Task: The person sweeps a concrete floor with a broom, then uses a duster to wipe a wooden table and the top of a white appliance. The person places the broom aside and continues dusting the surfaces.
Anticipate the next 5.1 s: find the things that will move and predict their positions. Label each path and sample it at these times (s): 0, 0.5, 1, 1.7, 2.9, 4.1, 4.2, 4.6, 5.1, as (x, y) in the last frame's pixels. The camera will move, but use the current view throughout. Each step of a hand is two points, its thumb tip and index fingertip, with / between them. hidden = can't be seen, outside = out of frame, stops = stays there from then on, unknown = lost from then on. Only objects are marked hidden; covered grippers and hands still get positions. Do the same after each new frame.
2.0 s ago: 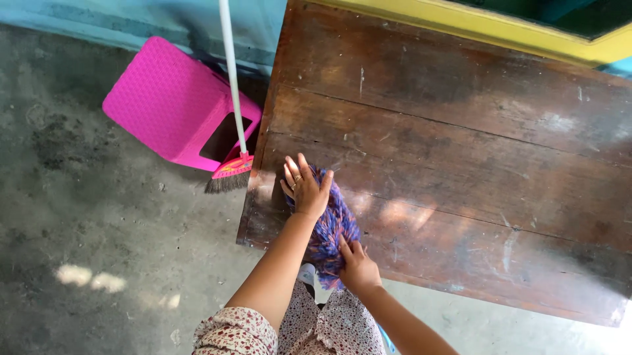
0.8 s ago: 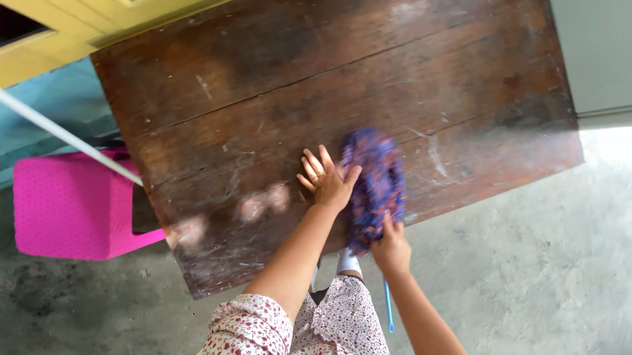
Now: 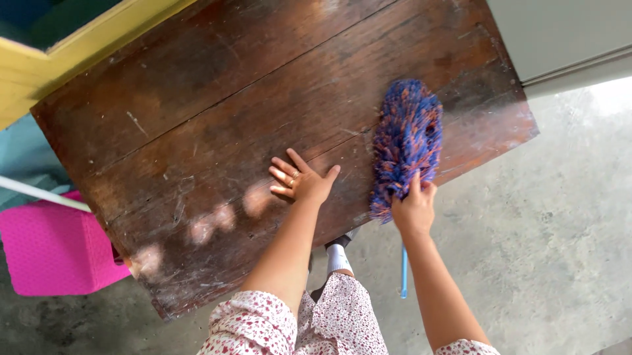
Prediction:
blue and orange yarn duster: (408, 146) (452, 119) (444, 109) (402, 97) (322, 82) (339, 9) (344, 12) (396, 21) outside
left hand: (337, 168)/(287, 152) (338, 174)/(281, 152) (338, 185)/(282, 153) (335, 190)/(282, 155) (330, 193)/(280, 156) (324, 185)/(280, 149) (325, 184)/(280, 149) (327, 184)/(281, 146) (369, 113)/(311, 76)
right hand: (394, 192)/(415, 173) (437, 162)/(458, 147) (431, 157)/(452, 136) (398, 146)/(413, 123) (348, 124)/(347, 93) (335, 68)/(351, 37) (336, 74)/(352, 38) (390, 75)/(409, 49) (522, 29)/outside

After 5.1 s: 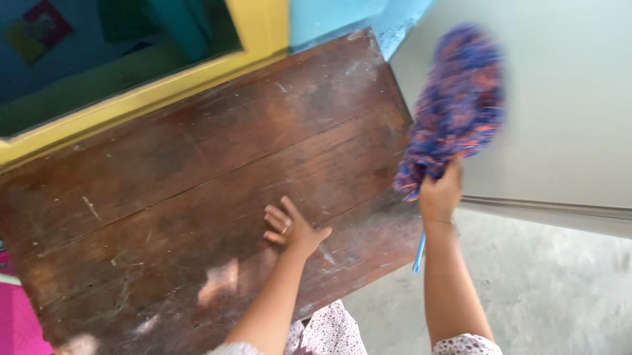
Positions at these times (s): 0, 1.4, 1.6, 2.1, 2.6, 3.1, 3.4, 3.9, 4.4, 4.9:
blue and orange yarn duster: (454, 110) (456, 84) (488, 75) (508, 78) (548, 103) (563, 164) (567, 176) (487, 163) (468, 166) (487, 148)
left hand: (332, 232)/(280, 203) (351, 211)/(300, 183) (348, 211)/(297, 184) (347, 212)/(296, 184) (346, 210)/(294, 185) (344, 208)/(291, 185) (343, 207)/(290, 186) (342, 209)/(289, 185) (333, 212)/(281, 188) (386, 163)/(346, 132)
right hand: (435, 173)/(460, 151) (456, 130)/(475, 106) (475, 124)/(501, 100) (491, 128)/(512, 107) (484, 165)/(510, 152) (477, 194)/(497, 187) (487, 201)/(512, 195) (493, 219)/(505, 202) (481, 221)/(497, 197) (519, 215)/(537, 188)

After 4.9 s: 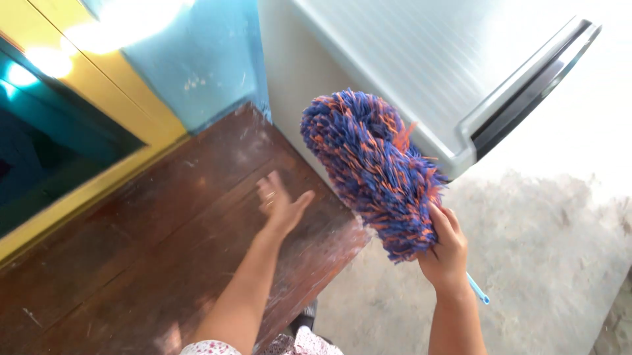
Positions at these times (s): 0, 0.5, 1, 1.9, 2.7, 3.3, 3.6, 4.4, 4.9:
blue and orange yarn duster: (375, 173) (422, 141) (434, 116) (491, 53) (468, 42) (464, 38) (463, 31) (446, 23) (420, 16)
left hand: (311, 197)/(269, 174) (401, 174)/(397, 138) (402, 150)/(390, 97) (429, 93)/(399, 62) (439, 102)/(408, 67) (461, 109)/(430, 44) (488, 87)/(429, 45) (495, 92)/(434, 62) (496, 93)/(435, 66)
right hand: (420, 233)/(426, 205) (469, 201)/(471, 165) (466, 170)/(475, 138) (538, 105)/(530, 62) (520, 85)/(516, 46) (524, 73)/(505, 28) (517, 71)/(493, 23) (510, 43)/(473, 7) (487, 40)/(446, 8)

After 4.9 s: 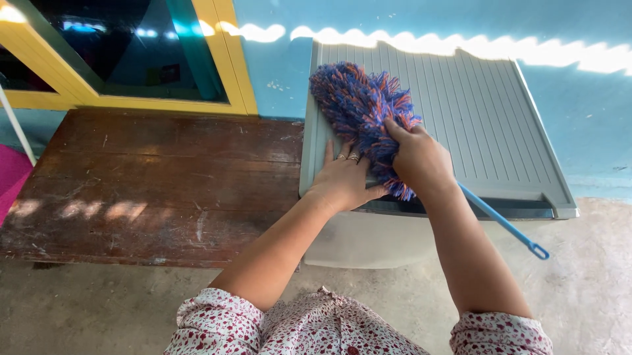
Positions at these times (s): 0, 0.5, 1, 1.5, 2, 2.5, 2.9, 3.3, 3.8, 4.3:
blue and orange yarn duster: (365, 118) (403, 134) (422, 139) (437, 136) (449, 133) (457, 142) (504, 155) (495, 161) (463, 157) (509, 145)
left hand: (391, 187)/(371, 155) (391, 186)/(371, 147) (390, 183)/(368, 144) (430, 178)/(408, 140) (435, 174)/(414, 138) (437, 172)/(416, 136) (444, 170)/(421, 133) (447, 168)/(424, 132) (428, 183)/(406, 144) (424, 202)/(396, 169)
right hand: (405, 152)/(387, 121) (448, 171)/(430, 138) (460, 178)/(446, 143) (471, 175)/(459, 143) (479, 174)/(470, 141) (486, 187)/(480, 152) (524, 212)/(522, 171) (515, 213)/(518, 181) (510, 202)/(498, 166) (546, 184)/(534, 153)

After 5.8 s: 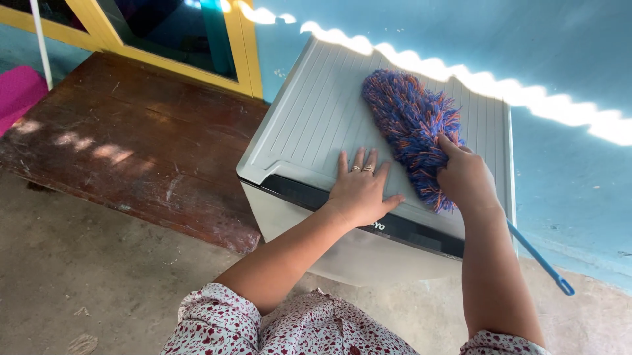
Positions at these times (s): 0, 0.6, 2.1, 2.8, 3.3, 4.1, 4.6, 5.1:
blue and orange yarn duster: (415, 130) (388, 136) (392, 152) (461, 179) (453, 191) (356, 197) (420, 205) (461, 218)
left hand: (402, 198)/(388, 164) (402, 198)/(386, 170) (346, 150)/(342, 128) (350, 131)/(351, 113) (372, 131)/(372, 110) (328, 116)/(356, 104) (417, 185)/(412, 154) (473, 180)/(462, 155)
right hand: (446, 172)/(438, 138) (430, 174)/(418, 142) (419, 205)/(418, 163) (410, 227)/(441, 209) (371, 224)/(385, 207) (355, 241)/(359, 230) (385, 251)/(393, 239) (432, 269)/(443, 258)

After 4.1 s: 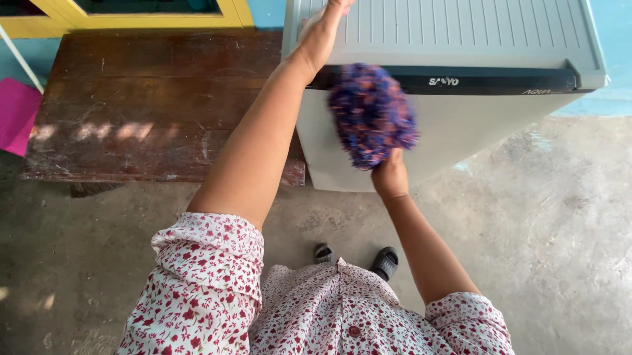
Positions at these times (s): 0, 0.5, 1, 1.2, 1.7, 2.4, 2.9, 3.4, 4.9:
blue and orange yarn duster: (371, 116) (443, 103) (491, 104) (525, 111) (475, 118) (420, 120) (413, 102) (395, 64) (383, 108)
left hand: outside (454, 55)/(435, 31) (513, 38)/(489, 20) (518, 45)/(496, 28) (475, 82)/(457, 53) (427, 141)/(415, 105) (425, 137)/(414, 98) (431, 118)/(403, 74) (382, 145)/(358, 135)
right hand: (380, 162)/(383, 150) (415, 163)/(420, 149) (467, 166)/(477, 152) (480, 164)/(488, 149) (469, 163)/(467, 145) (423, 169)/(418, 169) (405, 153)/(403, 154) (395, 112)/(391, 113) (433, 115)/(431, 112)

